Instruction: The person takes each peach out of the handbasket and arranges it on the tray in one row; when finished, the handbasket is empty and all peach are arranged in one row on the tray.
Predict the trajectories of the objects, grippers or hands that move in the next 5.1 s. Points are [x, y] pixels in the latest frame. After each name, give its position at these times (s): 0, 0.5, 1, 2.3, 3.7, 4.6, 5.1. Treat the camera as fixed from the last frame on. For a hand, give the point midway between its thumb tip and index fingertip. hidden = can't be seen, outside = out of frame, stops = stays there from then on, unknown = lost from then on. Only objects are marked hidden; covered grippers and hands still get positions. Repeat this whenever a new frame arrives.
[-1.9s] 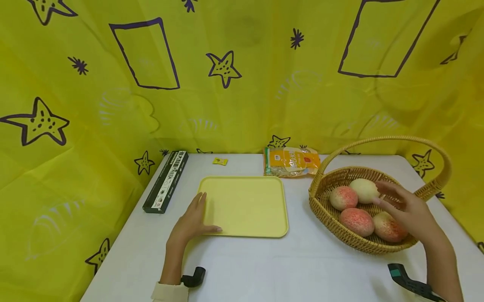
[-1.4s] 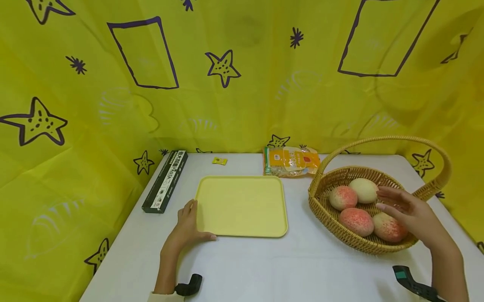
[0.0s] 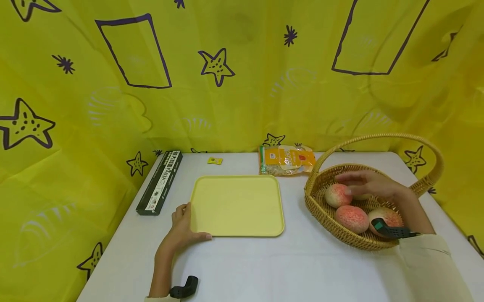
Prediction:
pink and cream peach: [338, 195] [338, 196] [336, 195] [336, 188] [340, 197] [296, 201] [270, 195]
right hand: [345, 186] [336, 195] [334, 195] [336, 187] [341, 196] [293, 204] [267, 195]

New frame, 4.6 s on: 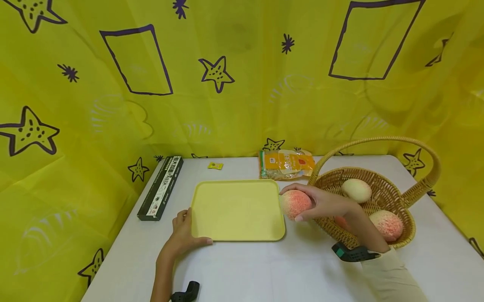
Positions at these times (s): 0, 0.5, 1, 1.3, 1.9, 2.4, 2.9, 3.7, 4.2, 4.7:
pink and cream peach: [296, 204] [270, 198] [247, 198] [234, 197] [213, 201] [204, 198] stops
right hand: [293, 207] [267, 198] [246, 198] [234, 198] [213, 201] [203, 199] [199, 198] [201, 199] [204, 199] [207, 199]

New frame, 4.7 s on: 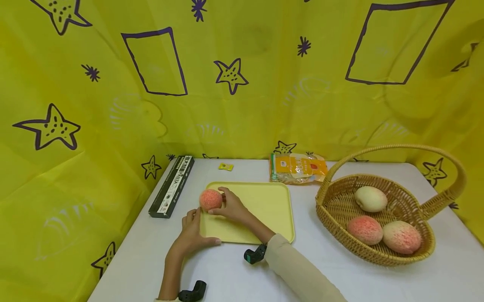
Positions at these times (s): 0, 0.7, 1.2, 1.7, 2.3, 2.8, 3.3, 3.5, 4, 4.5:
right hand: [217, 200] [221, 194] [235, 191] [259, 193] [308, 196] [348, 193] [371, 185] [376, 184] [377, 188] [369, 192]

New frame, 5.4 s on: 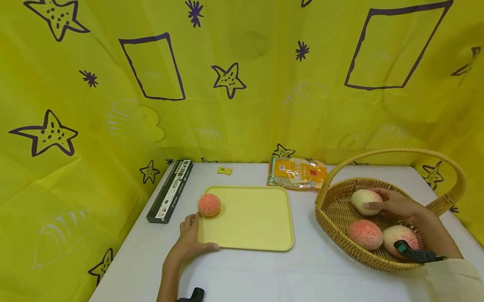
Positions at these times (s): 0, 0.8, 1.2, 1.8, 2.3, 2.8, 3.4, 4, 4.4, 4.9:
pale cream peach with pink blush: [367, 202] [371, 196] [375, 192] [380, 189] [378, 196] [363, 205] [314, 212] [271, 204] [255, 204] [243, 205]
right hand: [372, 198] [374, 192] [375, 191] [380, 185] [380, 190] [368, 204] [317, 211] [270, 204] [253, 203] [242, 205]

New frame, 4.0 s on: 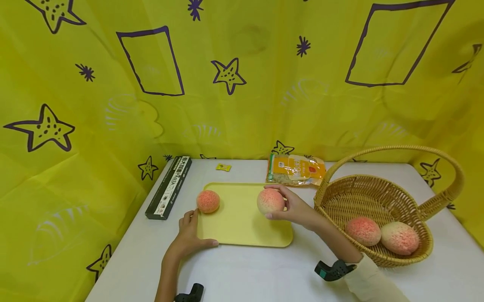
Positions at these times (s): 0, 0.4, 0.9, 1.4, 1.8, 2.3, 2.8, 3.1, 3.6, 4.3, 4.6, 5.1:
pale cream peach with pink blush: [271, 201] [254, 201] [243, 202] [235, 199] [230, 201] stops
right hand: [269, 201] [253, 200] [242, 202] [235, 199] [229, 200] [229, 202] [229, 202] [230, 201] [234, 201] [244, 202] [250, 200] [283, 196]

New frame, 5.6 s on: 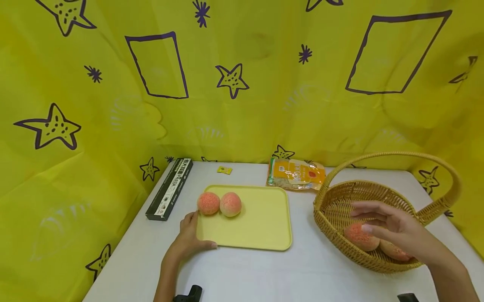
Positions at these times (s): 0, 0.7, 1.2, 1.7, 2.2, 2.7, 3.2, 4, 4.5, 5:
mostly pink peach: [361, 237] [361, 237] [361, 237] [361, 237] [361, 237] [361, 237] [361, 237] [360, 235] [360, 230] [359, 223]
right hand: [363, 217] [383, 216] [373, 219] [369, 223] [378, 223] [377, 218] [365, 227] [362, 234] [362, 227] [362, 221]

